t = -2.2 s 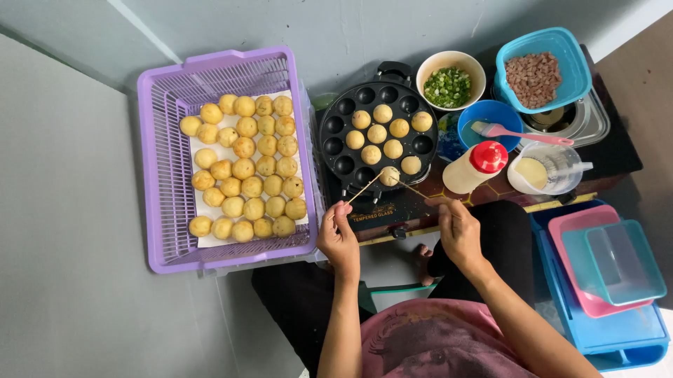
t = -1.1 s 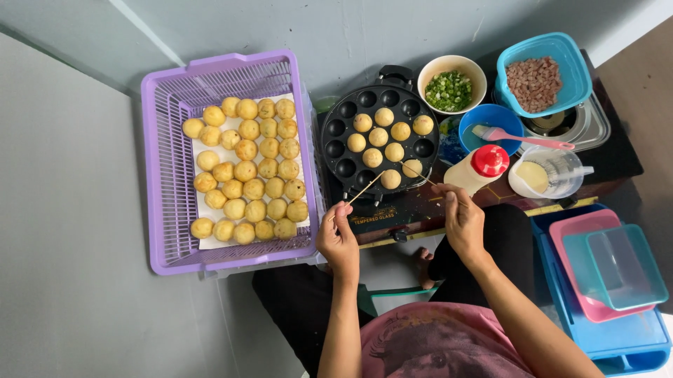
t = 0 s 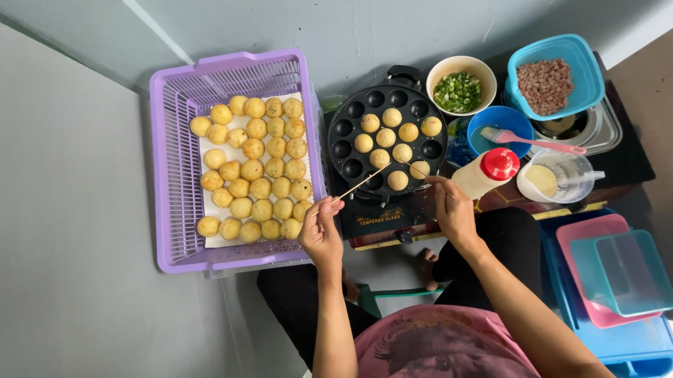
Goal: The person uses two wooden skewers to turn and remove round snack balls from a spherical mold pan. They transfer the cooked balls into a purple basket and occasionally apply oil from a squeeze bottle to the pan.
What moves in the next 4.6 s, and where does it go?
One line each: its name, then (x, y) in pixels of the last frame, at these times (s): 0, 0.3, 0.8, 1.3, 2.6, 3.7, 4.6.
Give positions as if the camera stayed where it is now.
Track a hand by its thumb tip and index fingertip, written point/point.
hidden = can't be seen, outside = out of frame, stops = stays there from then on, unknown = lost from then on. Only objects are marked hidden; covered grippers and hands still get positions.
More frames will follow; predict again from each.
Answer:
darker wooden skewer: (419, 171) (424, 166) (427, 167) (392, 174) (398, 171) (402, 170) (404, 155)
right hand: (439, 185)/(428, 180) (448, 183)/(435, 177) (452, 183)/(438, 178) (411, 184)/(399, 181) (419, 182)/(410, 181) (417, 181)/(413, 180) (416, 165)/(408, 163)

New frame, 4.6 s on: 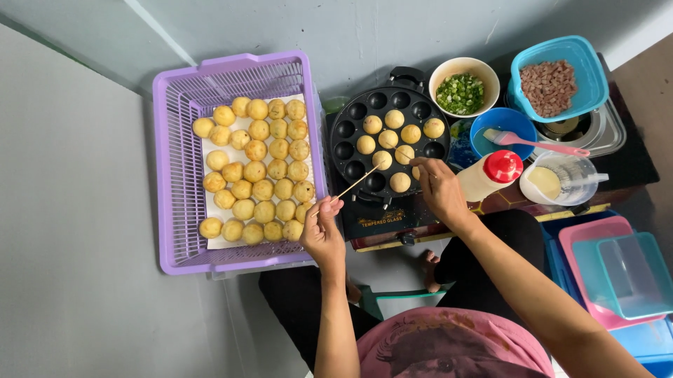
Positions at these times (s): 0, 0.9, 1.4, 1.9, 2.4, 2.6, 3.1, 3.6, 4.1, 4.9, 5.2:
darker wooden skewer: (408, 158) (429, 148) (422, 134) (412, 134) (414, 131) (416, 126) (417, 121) (411, 119) (413, 123) (416, 121) (416, 128)
right hand: (420, 167)/(412, 165) (447, 161)/(439, 157) (445, 143)/(433, 140) (426, 144)/(420, 139) (431, 140)/(423, 136) (438, 134)/(430, 133) (446, 129)/(433, 128) (444, 128)/(430, 127) (442, 131)/(429, 130) (445, 132)/(434, 128) (443, 135)/(430, 134)

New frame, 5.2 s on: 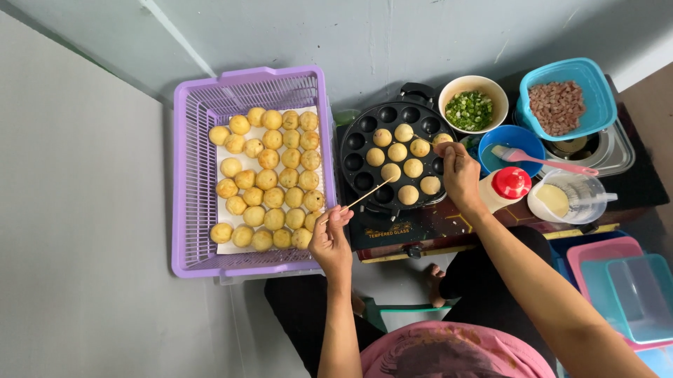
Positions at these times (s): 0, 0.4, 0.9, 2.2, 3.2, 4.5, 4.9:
darker wooden skewer: (426, 141) (415, 142) (406, 143) (405, 143) (390, 165) (461, 167) (467, 161)
right hand: (452, 148)/(439, 147) (444, 148)/(431, 148) (429, 145)/(418, 145) (428, 150)/(417, 148) (408, 166)/(402, 165) (487, 190)/(473, 178) (484, 189)/(476, 174)

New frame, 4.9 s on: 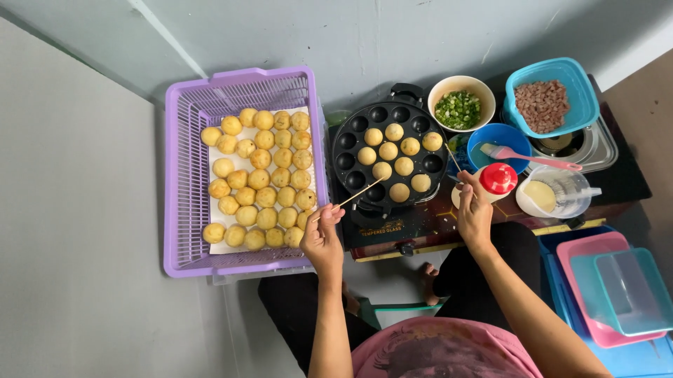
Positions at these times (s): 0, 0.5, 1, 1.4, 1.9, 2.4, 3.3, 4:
light wooden skewer: (359, 193) (360, 193) (362, 191) (362, 192) (387, 201) (395, 201) (403, 193) (400, 196)
darker wooden skewer: (453, 159) (453, 158) (444, 168) (454, 188) (440, 199) (434, 197) stops
left hand: (326, 212)/(331, 206) (327, 212)/(332, 205) (327, 211)/(333, 205) (330, 210)/(334, 203) (373, 209)/(376, 205) (383, 208)/(384, 204) (395, 200)/(394, 196) (390, 204)/(389, 199)
right hand: (470, 185)/(462, 171) (471, 183)/(461, 168) (475, 186)/(459, 179) (488, 192)/(472, 194) (467, 209)/(455, 209) (452, 212)/(443, 209) (452, 211)/(444, 210) (449, 209)/(439, 205)

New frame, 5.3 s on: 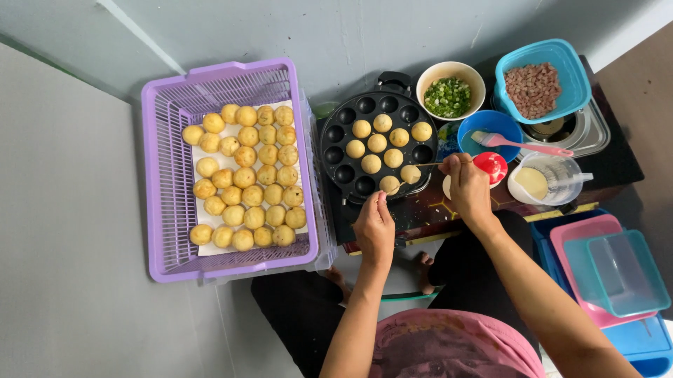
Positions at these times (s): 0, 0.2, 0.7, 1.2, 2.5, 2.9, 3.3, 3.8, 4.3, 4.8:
light wooden skewer: (394, 188) (395, 189) (394, 184) (393, 186) (392, 188) (392, 189) (390, 190) (390, 187) (381, 190) (337, 170)
darker wooden skewer: (429, 164) (429, 163) (434, 164) (426, 174) (435, 169) (435, 169) (437, 169) (436, 170) (425, 178) (424, 161)
left hand: (383, 194)/(381, 191) (385, 194)/(384, 190) (385, 192)/(384, 187) (387, 199)/(388, 189) (381, 198)/(382, 193) (384, 196)/(384, 191) (381, 198)/(381, 193) (380, 196)/(381, 191) (372, 197)/(373, 192) (306, 185)/(312, 180)
right hand: (454, 158)/(447, 163) (456, 151)/(445, 159) (459, 156)/(449, 162) (447, 171)/(438, 174) (461, 168)/(451, 171) (464, 165)/(452, 171) (467, 168)/(455, 172) (465, 170)/(452, 172) (445, 176)/(434, 179) (457, 167)/(443, 165)

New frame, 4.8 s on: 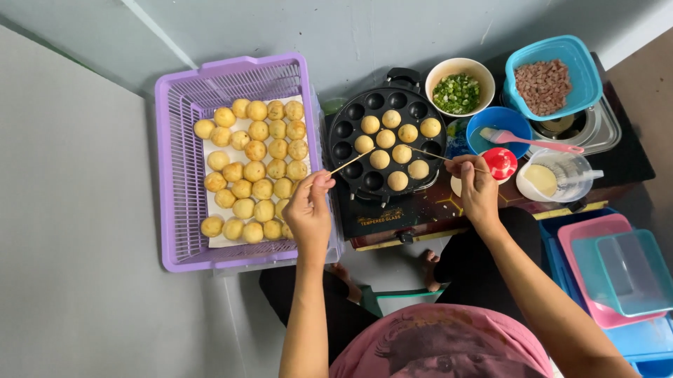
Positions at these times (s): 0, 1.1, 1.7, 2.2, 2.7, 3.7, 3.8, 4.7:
light wooden skewer: (350, 162) (350, 174) stops
darker wooden skewer: (435, 155) (437, 179) (437, 179) (435, 176) (437, 180) (427, 142) (425, 140) (423, 136)
left hand: (320, 177)/(325, 171) (317, 190)/(325, 185) stops
right hand: (468, 161)/(454, 159) (460, 174)/(440, 178) (467, 172)/(446, 179) (460, 175)/(443, 181) (459, 180)/(442, 181) (453, 150)/(439, 148) (456, 149)/(440, 147) (452, 132)/(443, 136)

